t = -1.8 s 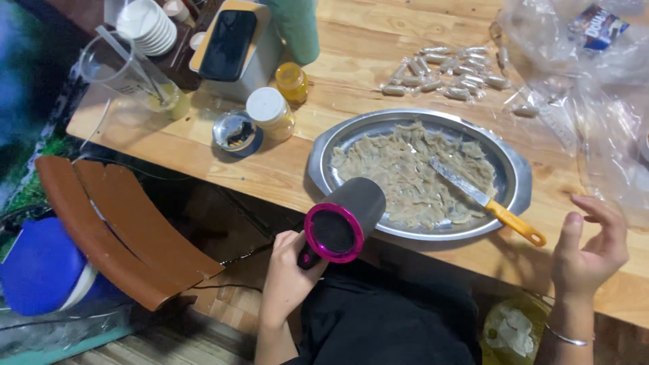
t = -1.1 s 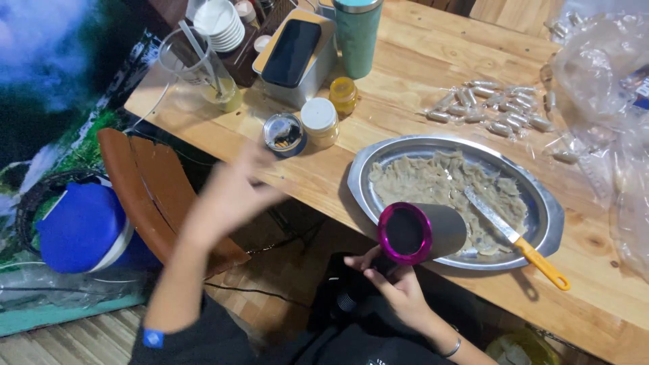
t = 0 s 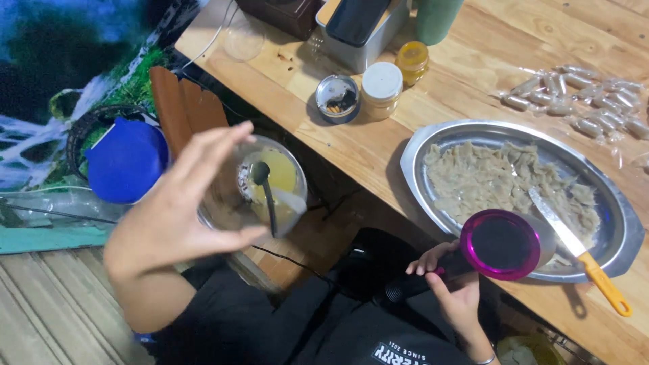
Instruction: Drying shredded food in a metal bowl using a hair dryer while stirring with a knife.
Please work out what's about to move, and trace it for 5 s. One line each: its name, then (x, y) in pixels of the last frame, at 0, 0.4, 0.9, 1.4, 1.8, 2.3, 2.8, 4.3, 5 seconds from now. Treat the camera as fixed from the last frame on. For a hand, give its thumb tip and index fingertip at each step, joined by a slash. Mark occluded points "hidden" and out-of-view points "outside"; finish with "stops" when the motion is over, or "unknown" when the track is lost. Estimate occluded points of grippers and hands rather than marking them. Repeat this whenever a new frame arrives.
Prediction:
black and magenta hair dryer: (489, 249) (494, 252) (495, 248) (486, 240) (487, 241) (486, 240) (486, 235) (438, 222) (380, 215)
clear plastic drink cup with straw and spoon: (258, 189) (317, 265) (330, 259) (329, 253) (325, 251) (322, 249) (303, 208) (263, 25) (263, 25)
left hand: (265, 240)/(253, 125) (293, 335)/(334, 287) outside/(369, 305) (343, 364)/(349, 302) outside/(347, 301) (341, 334)/(337, 288) (300, 258)/(281, 139) (430, 291)/(426, 260) (373, 255)/(362, 237)
right hand: (430, 272)/(443, 248) (427, 278)/(445, 251) (427, 276)/(446, 251) (421, 269)/(441, 248) (422, 268)/(441, 247) (422, 267)/(440, 246) (424, 262)/(442, 239) (424, 259)/(414, 259) outside

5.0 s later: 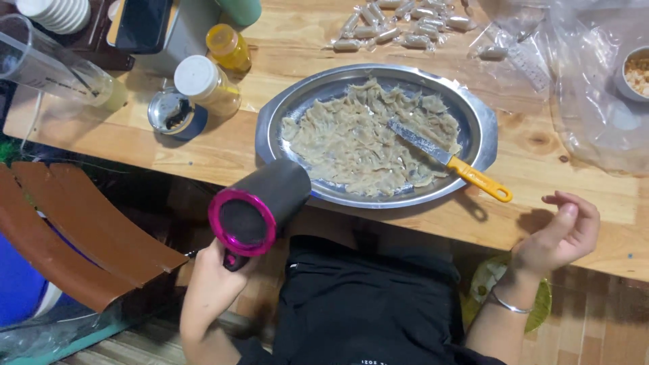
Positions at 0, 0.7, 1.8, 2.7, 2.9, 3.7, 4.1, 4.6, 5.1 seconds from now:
black and magenta hair dryer: (256, 211) (256, 183) (337, 58) (424, 99) (419, 113) (325, 176) (294, 173) (301, 186) (313, 192)
knife with yellow handle: (450, 160) (450, 160) (450, 160) (450, 160) (450, 160) (450, 160) (448, 162) (482, 188) (470, 201)
left hand: (261, 255)/(249, 241) (273, 223)/(259, 227) (303, 130)/(292, 91) (361, 158)/(366, 119) (358, 171)/(364, 133) (286, 225)/(290, 186) (259, 225)/(259, 189) (267, 233)/(266, 198) (267, 236)/(273, 205)
right hand: (571, 204)/(561, 199) (552, 200)/(538, 197) (498, 197)/(507, 183) (501, 196)/(508, 183) (503, 194)/(507, 184) (479, 205)/(495, 181) (482, 197)/(484, 184) (492, 187)/(485, 188) (473, 197)/(477, 204)

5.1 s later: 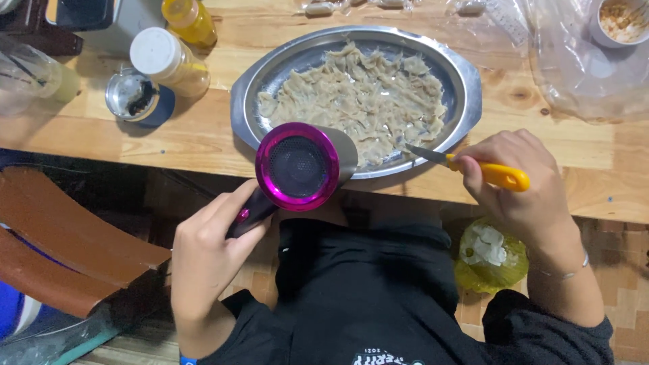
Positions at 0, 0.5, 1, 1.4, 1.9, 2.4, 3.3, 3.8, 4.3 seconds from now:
black and magenta hair dryer: (299, 169) (285, 170) (282, 174) (274, 172) (245, 166) (248, 130) (298, 130) (300, 144) (239, 123)
knife with yellow handle: (458, 163) (442, 172) (473, 163) (470, 163) (392, 134) (395, 128) (389, 129) (390, 130) (462, 112)
left hand: (256, 219)/(259, 185) (256, 223)/(248, 188) (254, 224)/(245, 191) (249, 223)/(236, 191) (230, 221)/(207, 193) (229, 189)/(211, 158) (272, 191)/(256, 166) (278, 201)/(260, 165) (219, 174)/(202, 148)
right hand: (462, 157)/(466, 164) (442, 166)/(444, 172) (484, 150)/(478, 156) (480, 150)/(473, 159) (400, 135)/(399, 132) (408, 117)/(400, 122) (367, 127)/(353, 104) (377, 127)/(364, 116) (481, 144)/(485, 122)

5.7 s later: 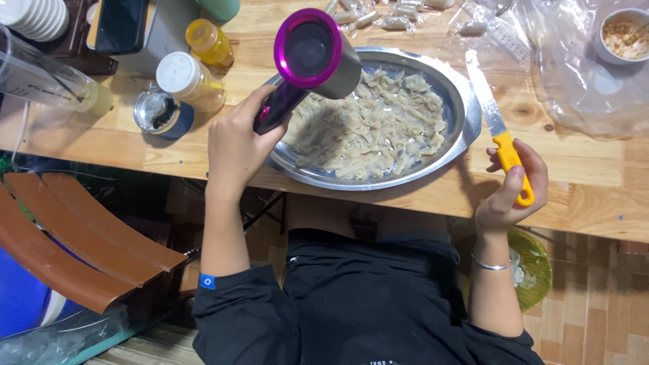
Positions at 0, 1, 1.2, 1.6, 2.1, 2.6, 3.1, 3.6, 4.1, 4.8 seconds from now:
black and magenta hair dryer: (308, 61) (349, 69) (344, 81) (348, 129) (360, 142) (364, 141) (351, 140) (324, 142) (300, 139) (330, 124)
knife with yellow handle: (499, 130) (502, 130) (502, 131) (502, 130) (501, 131) (502, 132) (507, 146) stops
left hand: (285, 120)/(274, 90) (312, 128)/(309, 95) (311, 139)/(305, 102) (313, 173)/(313, 142) (327, 183)/(325, 153) (328, 182)/(329, 151) (311, 184)/(316, 149) (289, 187)/(289, 154) (272, 186)/(266, 157) (292, 176)/(294, 140)
right hand: (517, 166)/(515, 143) (523, 165)/(517, 143) (522, 165)/(516, 143) (523, 166)/(518, 143) (522, 167)/(517, 143) (523, 170)/(520, 144) (534, 168)/(530, 156) stops

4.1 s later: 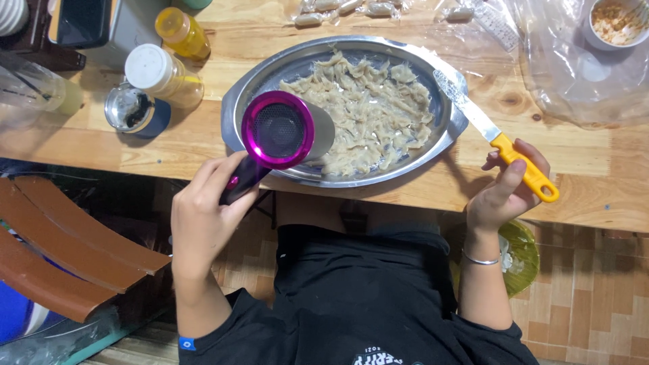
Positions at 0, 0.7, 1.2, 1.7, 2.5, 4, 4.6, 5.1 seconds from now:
black and magenta hair dryer: (281, 135) (311, 119) (353, 119) (361, 124) (350, 127) (350, 130) (343, 129) (337, 129)
knife with yellow handle: (495, 136) (495, 135) (500, 140) (505, 161) (489, 128) (474, 120) (482, 113) (498, 100)
left hand: (253, 186)/(245, 156) (273, 174)/(273, 137) (302, 170)/(308, 133) (308, 172)/(314, 138) (302, 179)/(304, 141) (299, 181)/(302, 143) (295, 180)/(296, 143) (291, 185)/(291, 143)
right hand: (522, 160)/(520, 147) (523, 160)/(521, 145) (533, 166)/(528, 155) (521, 164)/(512, 159) (501, 117)/(498, 120) (480, 103)/(483, 110) (491, 98)/(489, 103) (513, 84)/(506, 88)

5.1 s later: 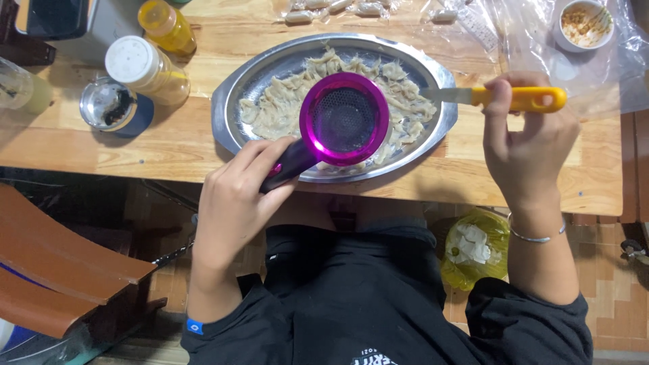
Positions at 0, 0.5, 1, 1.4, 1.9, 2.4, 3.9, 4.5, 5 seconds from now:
black and magenta hair dryer: (337, 126) (332, 124) (324, 126) (317, 126) (321, 126) (325, 125) (320, 128) (261, 207) (256, 221)
knife with yellow handle: (487, 97) (472, 93) (471, 98) (475, 102) (501, 96) (485, 97) (482, 96) (478, 89) (468, 86)
left hand: (290, 183)/(292, 140) (287, 184)/(289, 140) (279, 182)/(281, 142) (268, 183)/(275, 142) (272, 181)/(278, 141) (275, 181)/(283, 140) (272, 186)/(280, 144) (216, 266)/(214, 218) (206, 268)/(203, 230)
right hand: (502, 82)/(494, 86) (485, 78)/(486, 87) (483, 83)/(486, 94) (481, 91)/(482, 98) (505, 93)/(501, 88) (489, 101)/(487, 94) (486, 93)/(483, 91) (483, 91)/(482, 85) (472, 88)/(470, 83)

